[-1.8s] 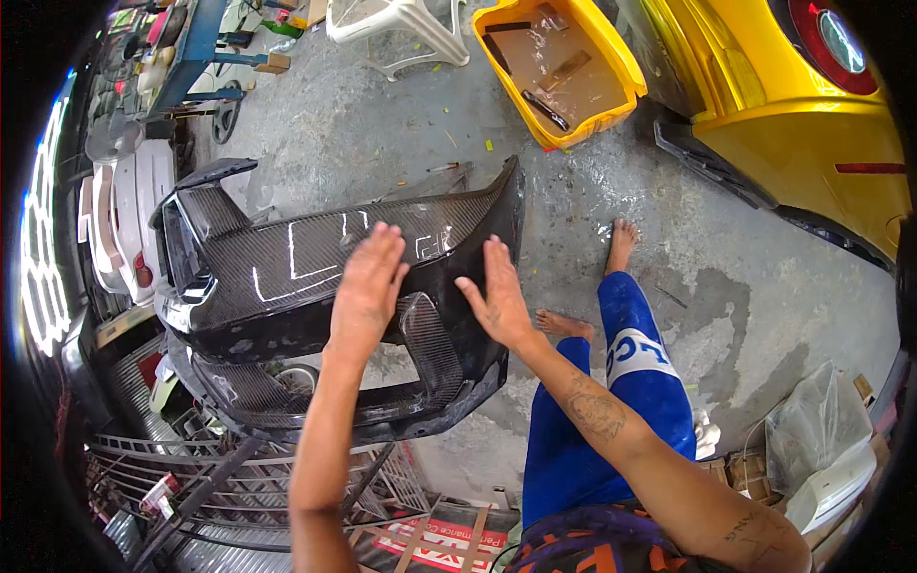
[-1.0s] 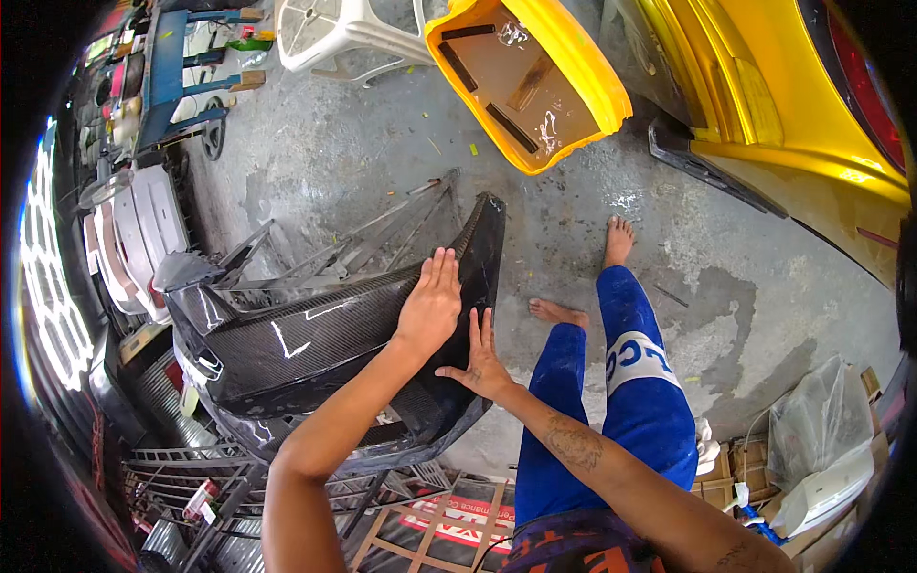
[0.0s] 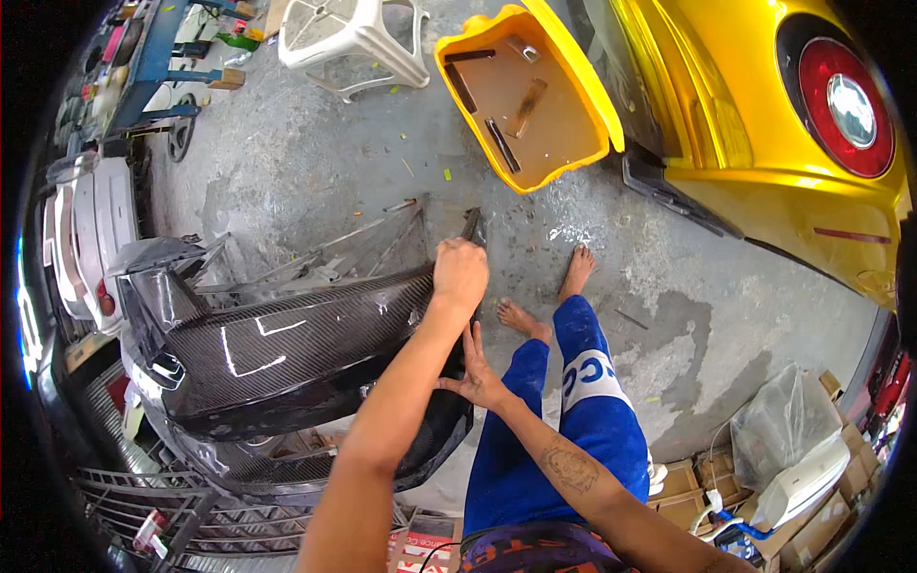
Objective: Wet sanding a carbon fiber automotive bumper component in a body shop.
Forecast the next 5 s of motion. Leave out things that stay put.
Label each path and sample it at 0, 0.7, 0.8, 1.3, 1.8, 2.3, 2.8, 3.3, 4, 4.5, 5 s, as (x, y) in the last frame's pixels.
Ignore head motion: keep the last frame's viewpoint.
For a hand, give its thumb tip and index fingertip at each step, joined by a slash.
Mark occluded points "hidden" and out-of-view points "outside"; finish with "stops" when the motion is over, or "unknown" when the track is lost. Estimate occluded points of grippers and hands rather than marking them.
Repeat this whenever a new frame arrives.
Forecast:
small dark sandpaper piece: hidden (460, 246) (456, 250) (431, 274) (421, 282) (410, 291) hidden hidden hidden (373, 292) (286, 451)
left hand: (477, 261)/(467, 254) (487, 275)/(473, 250) (496, 301)/(482, 276) (459, 300)/(448, 278) (458, 291)/(449, 278) (452, 310)/(437, 290) (402, 334)/(393, 301) (368, 335)/(354, 300) (247, 425)/(249, 410) (360, 323)/(368, 287) (284, 457)/(275, 442)
right hand: (431, 386)/(471, 316) (445, 414)/(448, 367) (451, 413)/(450, 371) (440, 413)/(468, 343) (437, 411)/(475, 339) (446, 412)/(476, 341) (454, 409)/(482, 334) (471, 379)/(491, 321) (548, 149)/(552, 149) (501, 113)/(499, 127) (221, 420)/(219, 402)

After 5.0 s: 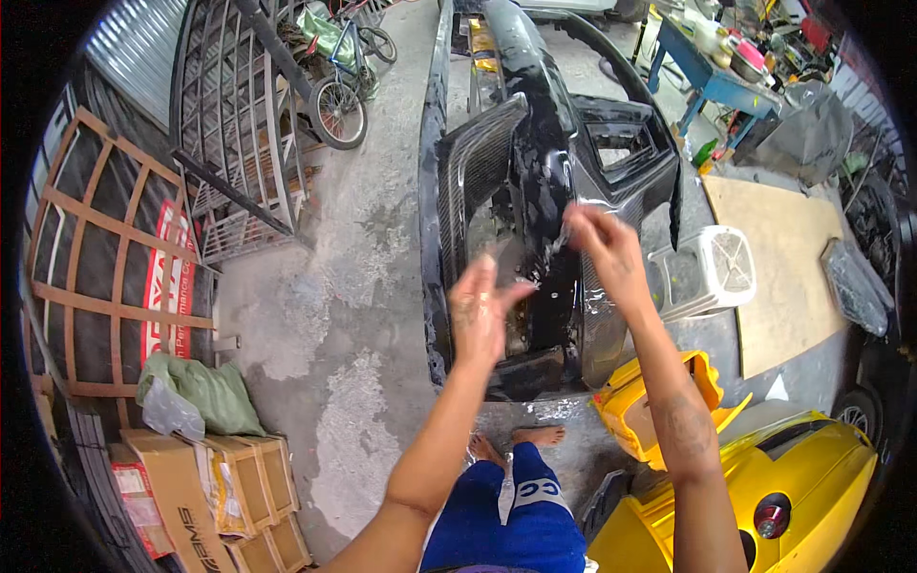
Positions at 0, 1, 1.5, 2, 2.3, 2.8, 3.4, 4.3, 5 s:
small dark sandpaper piece: (500, 262) (503, 114) (519, 128) (528, 124) (513, 132) (514, 124) (524, 130) hidden hidden
left hand: (494, 258)/(508, 250) (491, 147)/(495, 121) (510, 155)/(515, 130) (525, 149)/(526, 129) (509, 157)/(515, 136) (496, 155)/(512, 132) (496, 150)/(521, 139) (481, 144)/(495, 134) (473, 133)/(485, 127)

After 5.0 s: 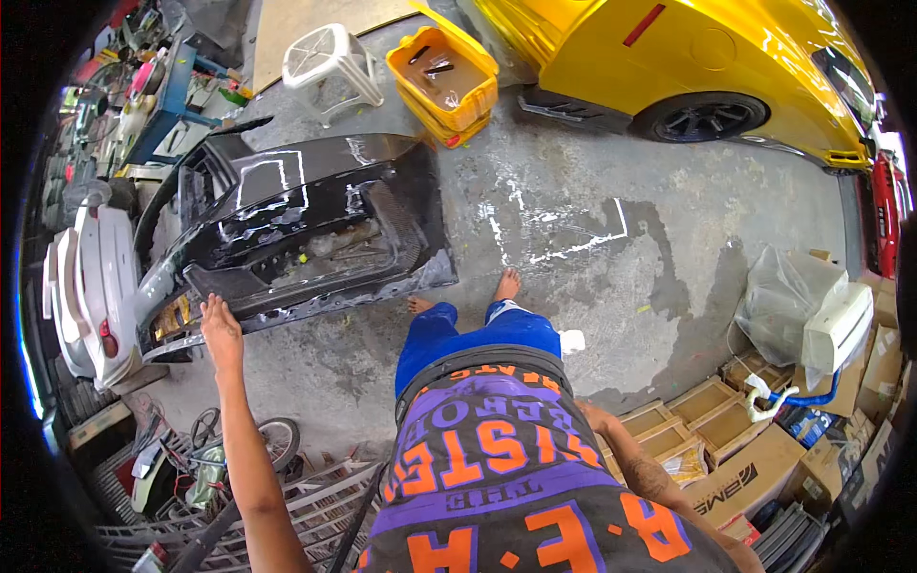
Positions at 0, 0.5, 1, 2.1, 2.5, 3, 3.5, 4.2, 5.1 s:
left hand: (223, 304)/(219, 296) (223, 314)/(221, 297) (238, 322)/(241, 302) (249, 307)/(262, 300) (265, 312)/(280, 305) (269, 310)/(281, 302) (268, 303)/(281, 300) (258, 291)/(264, 282) (202, 239)/(219, 242)
right hand: (558, 427)/(557, 405) (548, 432)/(546, 423) (474, 467)/(473, 460) (336, 330)/(314, 286) (335, 332)/(310, 291) (332, 326)/(305, 293) (327, 323)/(304, 293) (325, 325)/(299, 291) (226, 258)/(236, 242)

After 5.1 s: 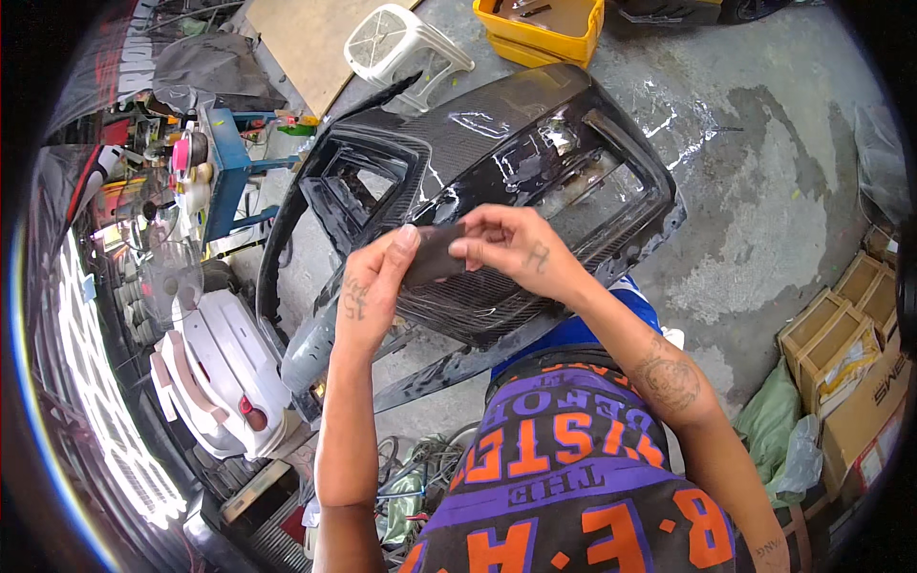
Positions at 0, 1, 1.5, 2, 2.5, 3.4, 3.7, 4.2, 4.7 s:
left hand: (413, 238)/(434, 238) (454, 309)/(463, 286) (453, 294)/(468, 274) (454, 290)/(473, 273) (455, 289)/(473, 272) (440, 309)/(453, 290) (437, 326)/(456, 294) (458, 301)/(480, 272) (439, 302)/(463, 283)
right hand: (460, 254)/(458, 230) (567, 321)/(538, 268) (566, 319)/(537, 274) (565, 320)/(536, 275) (564, 321)/(534, 274) (559, 319)/(531, 273) (568, 320)/(537, 280) stops

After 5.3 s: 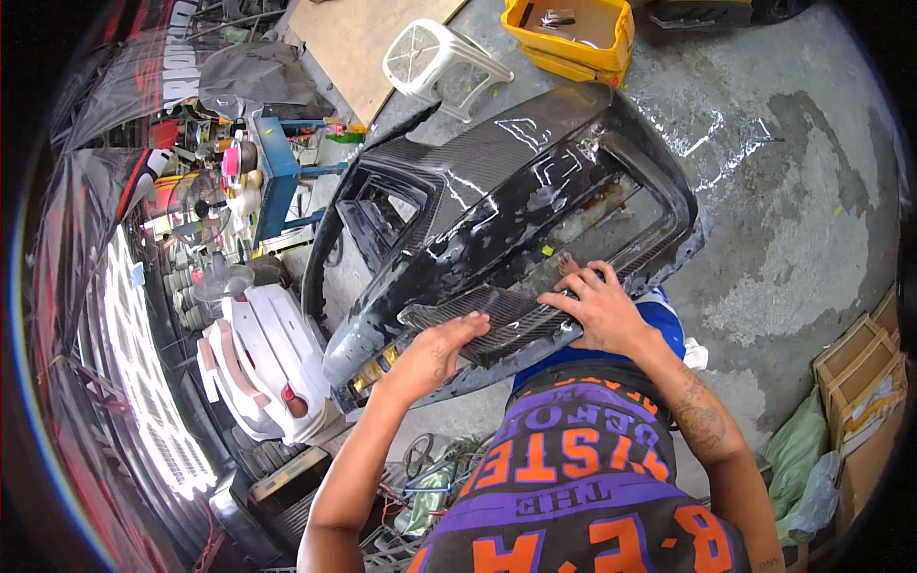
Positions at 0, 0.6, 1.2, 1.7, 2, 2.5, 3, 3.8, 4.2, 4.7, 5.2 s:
small dark sandpaper piece: hidden hidden hidden hidden hidden hidden hidden (512, 308) (482, 288) (421, 256) (397, 258)
left hand: (473, 320)/(494, 304) (467, 319)/(484, 301) (446, 331)/(470, 308) (462, 328)/(489, 309) (486, 325)/(511, 309) (518, 365)/(520, 302) (520, 368)/(520, 307) (490, 351)/(503, 317) (465, 298)/(473, 278) (419, 260)/(409, 255) (398, 265)/(389, 260)
right hand: (573, 337)/(545, 294) (568, 335)/(538, 294) (570, 333)/(542, 291) (580, 333)/(551, 290) (592, 331)/(575, 267) (579, 344)/(617, 294) (580, 341)/(607, 310) (569, 316)/(577, 303) (496, 292)/(500, 268) (481, 314)/(541, 277) (440, 347)/(503, 296)

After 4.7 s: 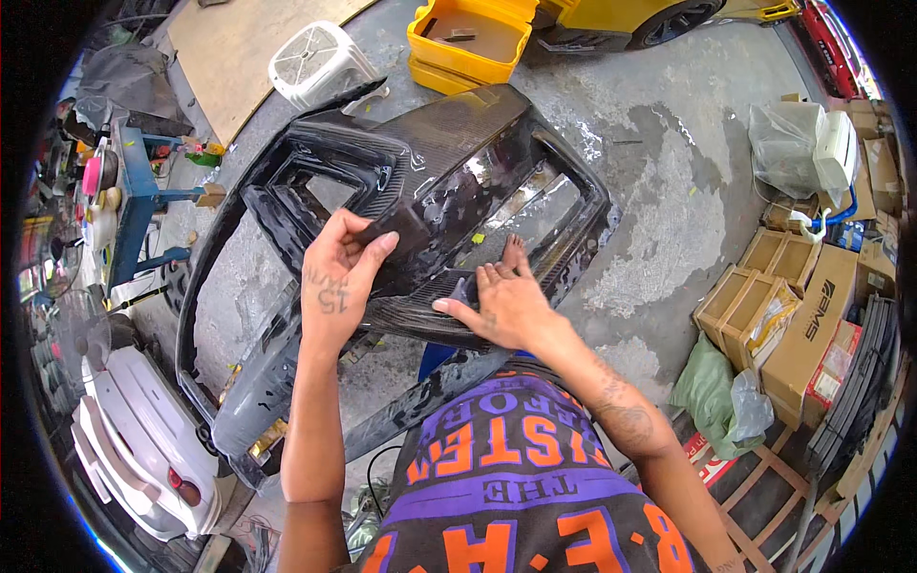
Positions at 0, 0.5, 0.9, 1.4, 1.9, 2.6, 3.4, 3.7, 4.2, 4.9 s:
small dark sandpaper piece: (397, 233) (365, 238) (345, 247) (361, 285) (362, 299) (365, 316) hidden hidden hidden hidden
left hand: (395, 238)/(379, 235) (367, 248)/(351, 244) (349, 253)/(332, 239) (376, 285)/(380, 267) (394, 335)/(421, 309) (342, 342)/(366, 312) (480, 331)/(489, 306) (500, 317)/(502, 291) (518, 309)/(518, 286) (539, 291)/(545, 259)
right hand: (444, 308)/(488, 263) (409, 354)/(460, 286) (399, 339)/(457, 266) (413, 366)/(432, 298) (527, 287)/(530, 259) (537, 281)/(527, 266) (549, 279)/(535, 256) (585, 269)/(589, 262) (577, 258)/(546, 254) (571, 264)/(547, 263)

